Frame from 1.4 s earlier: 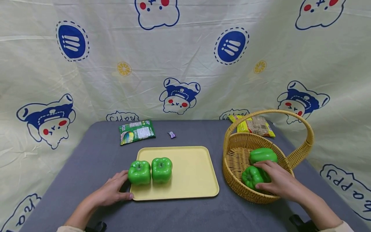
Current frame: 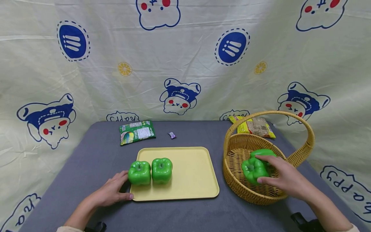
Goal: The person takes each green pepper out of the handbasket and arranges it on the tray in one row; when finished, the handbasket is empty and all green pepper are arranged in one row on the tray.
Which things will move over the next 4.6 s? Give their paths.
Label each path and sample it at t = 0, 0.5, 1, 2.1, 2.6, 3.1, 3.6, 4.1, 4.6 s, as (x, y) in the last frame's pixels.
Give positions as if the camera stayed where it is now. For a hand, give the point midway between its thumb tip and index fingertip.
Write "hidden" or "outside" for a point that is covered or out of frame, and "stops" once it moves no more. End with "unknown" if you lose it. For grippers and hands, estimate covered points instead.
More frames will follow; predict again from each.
green bell pepper: (255, 171) (249, 166) (236, 163) (201, 163) (191, 166) (186, 168) (184, 169) stops
right hand: (260, 166) (256, 162) (244, 160) (210, 160) (201, 162) (196, 164) stops

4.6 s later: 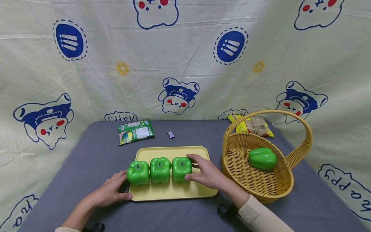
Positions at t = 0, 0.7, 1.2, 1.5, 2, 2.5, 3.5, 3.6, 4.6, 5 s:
right hand: (192, 165) (198, 161) (211, 155) (221, 151) (237, 145) (248, 140) (253, 138) (254, 138) (257, 146) (258, 147)

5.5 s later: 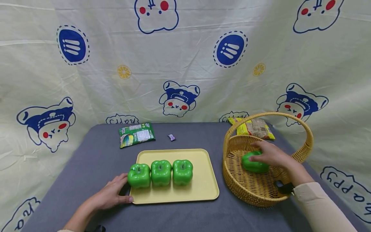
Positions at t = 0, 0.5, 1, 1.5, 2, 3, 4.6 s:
green bell pepper: (255, 162) (247, 163) (242, 163) (242, 162) (243, 161) (243, 161) (238, 160)
right hand: (253, 151) (246, 151) (242, 153) (245, 156) (248, 156) (250, 160) (241, 153)

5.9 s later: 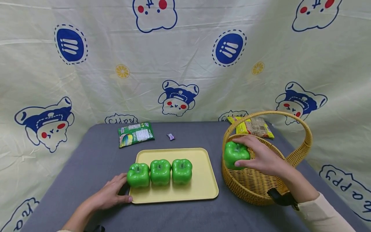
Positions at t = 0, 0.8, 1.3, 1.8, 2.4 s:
green bell pepper: (237, 155) (214, 163) (206, 167) (204, 169) hidden
right hand: (239, 151) (218, 160) (209, 164) (207, 166) unknown

